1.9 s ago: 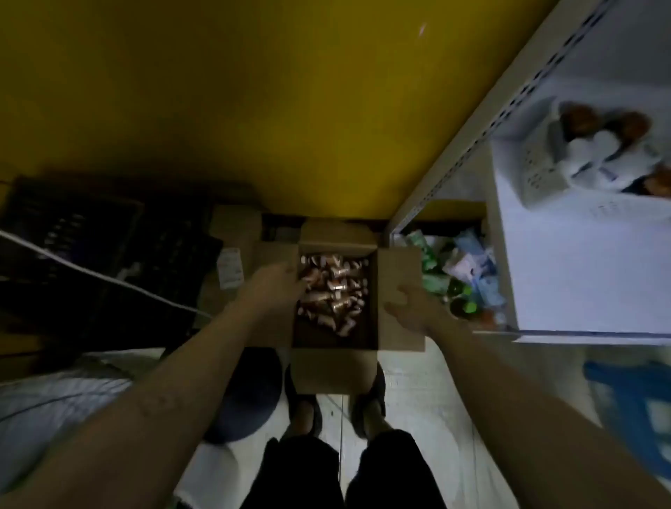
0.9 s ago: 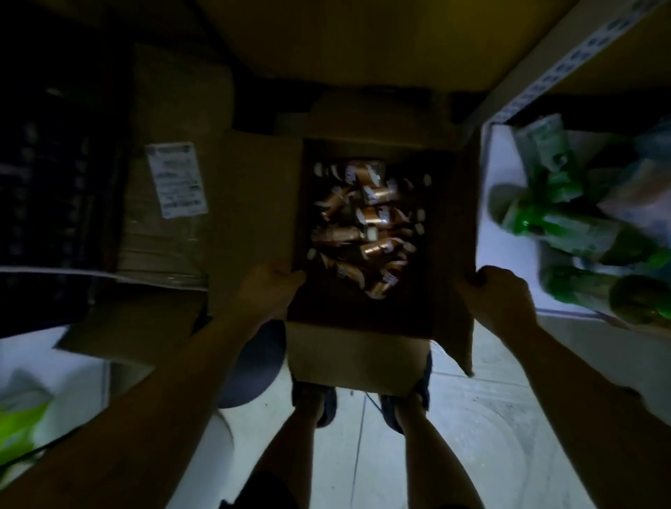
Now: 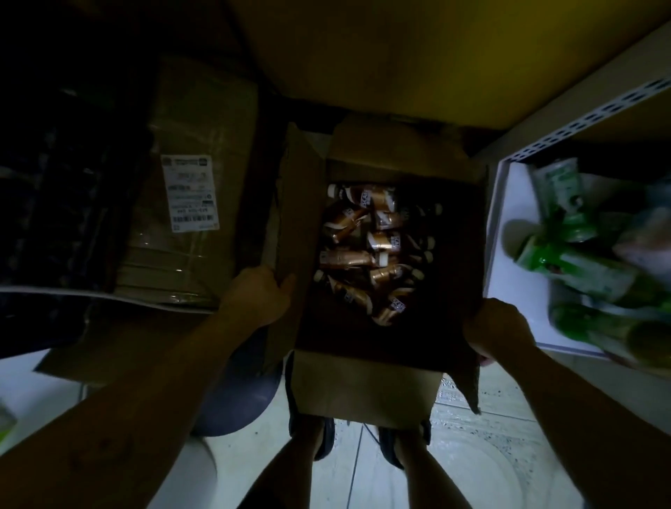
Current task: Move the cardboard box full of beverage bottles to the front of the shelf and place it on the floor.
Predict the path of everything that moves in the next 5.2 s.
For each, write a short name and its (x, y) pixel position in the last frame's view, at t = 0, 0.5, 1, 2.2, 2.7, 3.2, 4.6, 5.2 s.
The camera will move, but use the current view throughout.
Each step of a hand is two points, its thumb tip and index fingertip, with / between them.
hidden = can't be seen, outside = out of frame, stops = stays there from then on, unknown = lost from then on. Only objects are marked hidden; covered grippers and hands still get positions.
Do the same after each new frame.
open cardboard box: (383, 268) (426, 405) hidden hidden hidden hidden outside outside
left hand: (289, 273)/(272, 297) (181, 299)/(146, 313) unknown
right hand: (471, 312)/(475, 328) outside unknown

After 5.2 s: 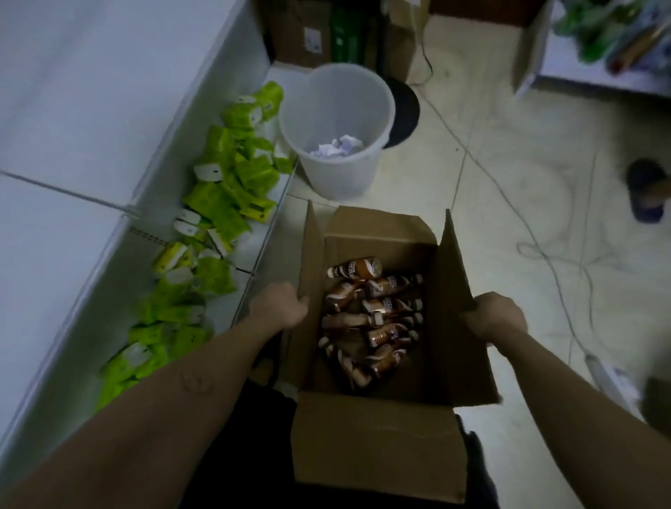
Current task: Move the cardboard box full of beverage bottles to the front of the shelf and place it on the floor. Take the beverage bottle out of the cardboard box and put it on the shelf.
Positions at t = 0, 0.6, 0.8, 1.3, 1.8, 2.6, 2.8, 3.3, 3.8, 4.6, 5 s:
open cardboard box: (377, 331) (365, 334) (357, 336) stops
brown Nescafe bottle: (347, 364) (347, 364) (347, 364) (347, 364) (330, 363) (326, 338) (284, 346) (8, 360) outside outside outside
brown Nescafe bottle: (385, 360) (385, 360) (385, 360) (385, 360) (358, 360) (377, 334) (349, 316) (125, 287) outside outside outside
left hand: (309, 294)/(290, 310) (319, 297)/(307, 307) (289, 310)/(285, 311) (295, 356)/(285, 352) (340, 347)/(335, 342) (334, 353)/(334, 319) (291, 372)/(289, 334) (68, 391)/(4, 327) outside outside outside
right hand: (467, 314)/(470, 320) (419, 351)/(423, 356) (399, 384)/(401, 387) (340, 379)/(348, 374) (356, 353)/(367, 351) (343, 364)/(361, 349) (305, 371)/(326, 342) (103, 351)/(94, 315) outside outside outside

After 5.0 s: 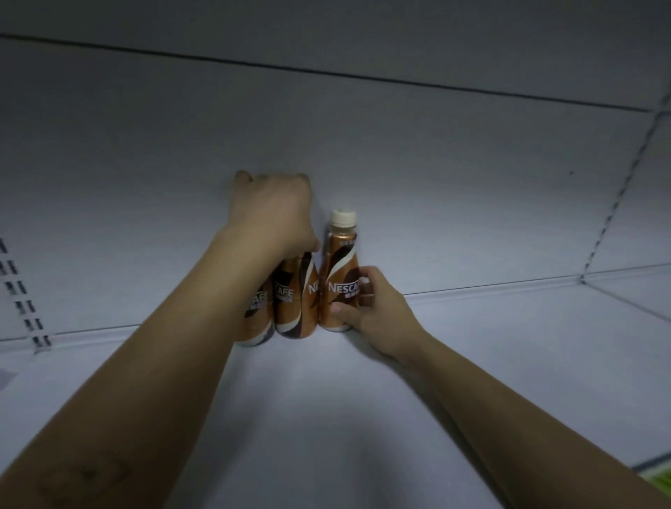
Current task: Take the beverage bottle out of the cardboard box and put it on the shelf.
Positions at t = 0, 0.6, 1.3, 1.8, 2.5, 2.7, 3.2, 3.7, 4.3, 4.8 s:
brown Nescafe bottle: (296, 289) hidden hidden hidden hidden hidden (293, 274) stops
brown Nescafe bottle: (340, 275) hidden hidden hidden hidden hidden (378, 270) stops
brown Nescafe bottle: outside outside outside outside outside outside (642, 277) (459, 282) (390, 275) (428, 296)
brown Nescafe bottle: outside outside outside outside outside outside outside (495, 283) (420, 269) (436, 285)
left hand: (318, 240)/(298, 205) outside outside outside outside outside (643, 316)/(609, 258) (475, 275)/(430, 232) (402, 237)/(380, 209) (512, 256)/(491, 204)
right hand: (327, 312)/(343, 277) outside outside outside outside outside (626, 339)/outside (466, 328)/(495, 289) (403, 306)/(419, 265) (478, 301)/(520, 230)

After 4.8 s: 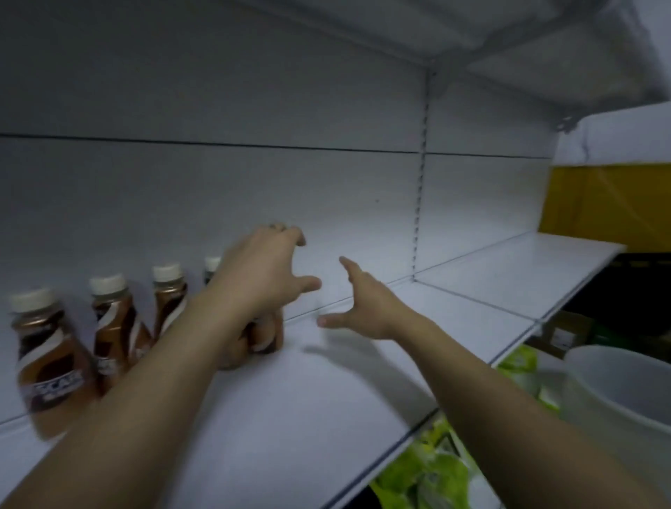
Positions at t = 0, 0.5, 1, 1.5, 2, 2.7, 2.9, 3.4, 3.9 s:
brown Nescafe bottle: outside outside outside outside outside outside (669, 254) (372, 296) (351, 305)
brown Nescafe bottle: outside outside outside outside outside outside outside (412, 302) (391, 299)
left hand: (324, 279)/(305, 239) outside/(660, 374) outside outside outside outside outside/(634, 269) (397, 344)/(365, 294) (376, 295)/(341, 236)
right hand: (313, 322)/(341, 254) outside outside outside outside outside outside (400, 340)/(409, 305) (375, 333)/(394, 296)

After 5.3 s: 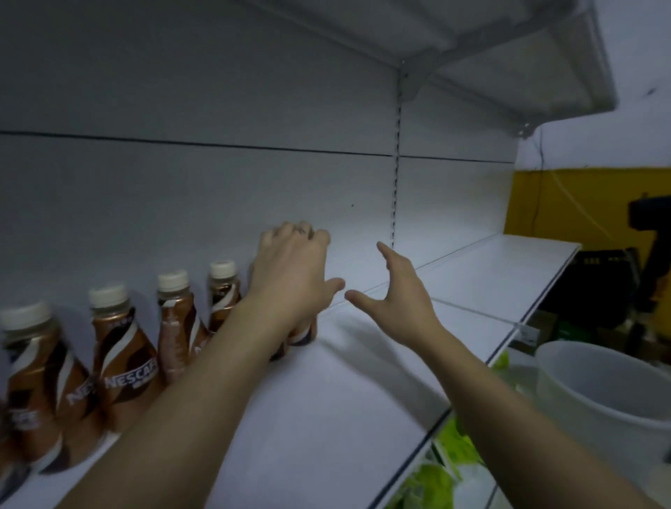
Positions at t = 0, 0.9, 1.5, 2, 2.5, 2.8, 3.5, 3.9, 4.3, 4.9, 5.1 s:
brown Nescafe bottle: outside outside outside outside outside outside outside outside outside (508, 272) (411, 299)
brown Nescafe bottle: outside outside outside outside outside outside outside outside outside (553, 285) (450, 301)
left hand: (349, 275)/(329, 236) outside outside outside outside outside outside outside outside (550, 316)/(508, 261) (449, 325)/(416, 277)
right hand: (346, 288)/(380, 239) outside outside outside outside outside outside outside outside (548, 327)/(550, 291) (450, 339)/(452, 308)

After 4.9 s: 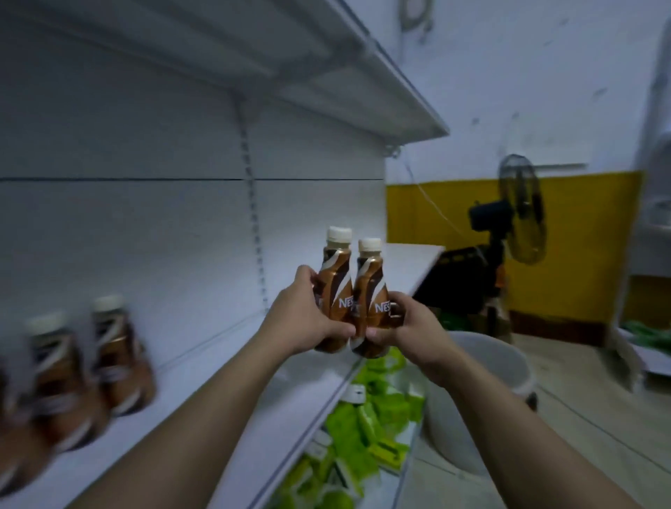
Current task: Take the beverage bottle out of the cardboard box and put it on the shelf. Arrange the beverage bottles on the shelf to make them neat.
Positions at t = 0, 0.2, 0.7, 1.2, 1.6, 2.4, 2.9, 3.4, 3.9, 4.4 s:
brown Nescafe bottle: (334, 291) (249, 333) (186, 351) (165, 349) (164, 355) (157, 334) stops
brown Nescafe bottle: (370, 298) (288, 328) (226, 328) (192, 317) (192, 320) (193, 327) stops
left hand: (361, 331)/(328, 281) (280, 357)/(247, 310) (196, 303)/(176, 280) (167, 304)/(135, 279) (153, 296)/(132, 278) (100, 340)/(75, 295) unknown
right hand: (369, 340)/(371, 304) (290, 369)/(293, 334) (233, 362)/(228, 333) (192, 349)/(199, 327) (198, 352)/(212, 315) (125, 373)/(139, 331) outside outside outside outside

